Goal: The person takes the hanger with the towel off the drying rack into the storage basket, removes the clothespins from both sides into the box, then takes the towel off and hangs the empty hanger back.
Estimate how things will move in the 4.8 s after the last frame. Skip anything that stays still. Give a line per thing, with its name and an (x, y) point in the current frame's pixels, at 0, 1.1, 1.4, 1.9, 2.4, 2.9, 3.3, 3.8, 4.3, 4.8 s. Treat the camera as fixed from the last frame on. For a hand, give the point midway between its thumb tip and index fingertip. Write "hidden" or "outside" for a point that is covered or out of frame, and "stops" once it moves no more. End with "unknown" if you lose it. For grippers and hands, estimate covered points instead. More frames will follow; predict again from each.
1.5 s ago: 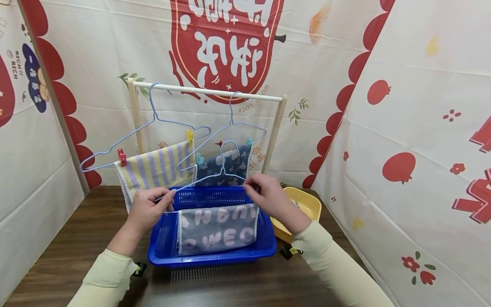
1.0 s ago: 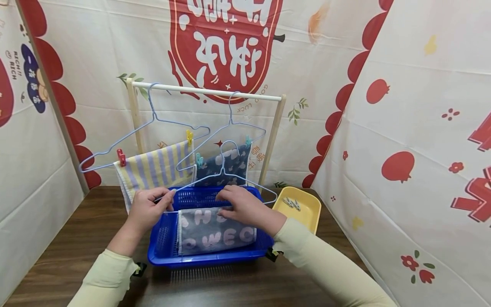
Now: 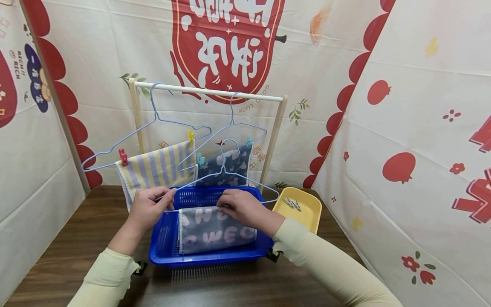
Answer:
gray towel with pink letters: (216, 229) (215, 221) (214, 218) (214, 214) (214, 214) (217, 212) (219, 211) (222, 208) (224, 202) (225, 198)
right hand: (225, 210) (225, 202) (225, 198) (225, 194) (226, 189) (228, 187) (231, 182) (236, 175) (241, 169) (245, 164)

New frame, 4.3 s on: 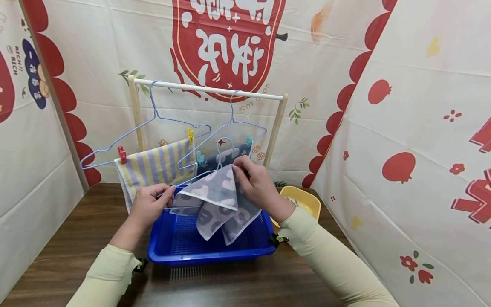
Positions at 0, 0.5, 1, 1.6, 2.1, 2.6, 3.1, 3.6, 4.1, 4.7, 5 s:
gray towel with pink letters: (224, 201) (225, 197) (228, 193) (230, 191) (234, 188) (230, 194) (224, 200) (220, 207) (214, 216) (226, 231) (223, 233)
right hand: (241, 168) (245, 162) (250, 157) (252, 153) (256, 150) (247, 158) (241, 162) (234, 168) (230, 182) (239, 212) (239, 226)

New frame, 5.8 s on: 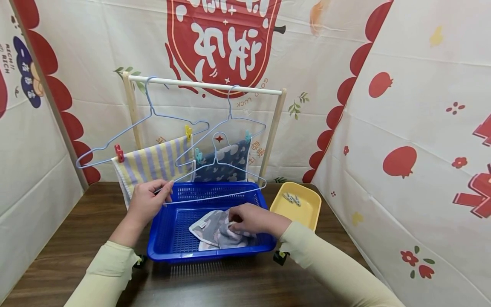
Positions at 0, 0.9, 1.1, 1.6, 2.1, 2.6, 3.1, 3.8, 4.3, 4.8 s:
light blue wire hanger: (215, 163) (217, 162) (217, 162) (218, 161) (215, 144) (225, 126) (241, 111) (259, 102) (266, 110) (267, 120)
left hand: (179, 189) (179, 188) (178, 188) (180, 188) (178, 175) (189, 158) (206, 141) (230, 128) (241, 136) (244, 147)
right hand: (237, 226) (266, 201) stops

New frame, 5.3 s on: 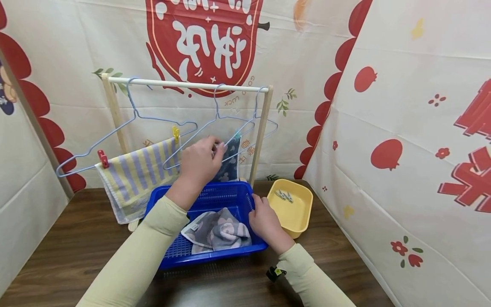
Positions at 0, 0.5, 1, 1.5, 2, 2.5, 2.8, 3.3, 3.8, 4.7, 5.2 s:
light blue wire hanger: (217, 118) (217, 118) (217, 118) (218, 117) (219, 118) (220, 118) (218, 117) (213, 109) (202, 107) (171, 108) (166, 113)
dark blue Mickey-pattern towel: (229, 164) (229, 164) (229, 164) (229, 164) (229, 164) (229, 164) (229, 164) (216, 158) (208, 160) (181, 166) (176, 186)
teal clothespin: (237, 136) (237, 136) (237, 136) (237, 136) (237, 136) (237, 136) (237, 136) (241, 131) (234, 130) (221, 136) (219, 145)
teal clothespin: (188, 158) (188, 158) (188, 158) (188, 158) (188, 158) (188, 158) (188, 158) (186, 154) (173, 154) (135, 164) (125, 169)
left hand: (228, 145) (194, 134) (193, 147) (191, 152) (192, 153) (192, 153) (190, 152) (185, 146) (171, 143) (130, 152) (120, 156)

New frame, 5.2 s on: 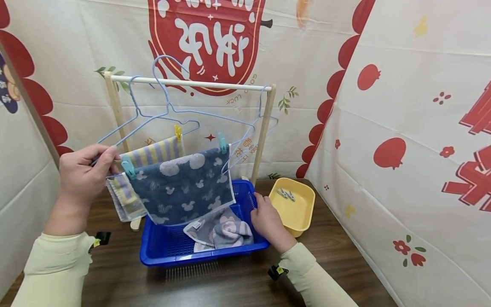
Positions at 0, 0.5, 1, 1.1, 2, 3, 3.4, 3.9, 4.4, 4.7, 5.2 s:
light blue wire hanger: (169, 112) (175, 126) (194, 139) (197, 142) (212, 164) stops
dark blue Mickey-pattern towel: (183, 186) (180, 202) (190, 211) (192, 213) (200, 223) stops
teal clothespin: (222, 144) (226, 163) (236, 177) (238, 179) (242, 192) stops
teal clothespin: (128, 168) (126, 177) (145, 183) (148, 185) (165, 200) stops
left hand: (123, 155) (121, 163) (142, 172) (146, 173) (166, 191) stops
right hand: (262, 200) (262, 200) (262, 200) (262, 200) (262, 201) (262, 197) (250, 188) stops

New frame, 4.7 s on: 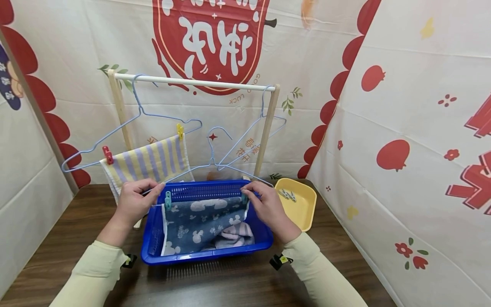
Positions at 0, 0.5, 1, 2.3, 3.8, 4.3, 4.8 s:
teal clothespin: (244, 196) (245, 195) (247, 193) (284, 184) (282, 189) hidden hidden
right hand: (250, 191) (252, 188) (255, 186) (290, 183) (291, 192) (291, 197) (290, 198)

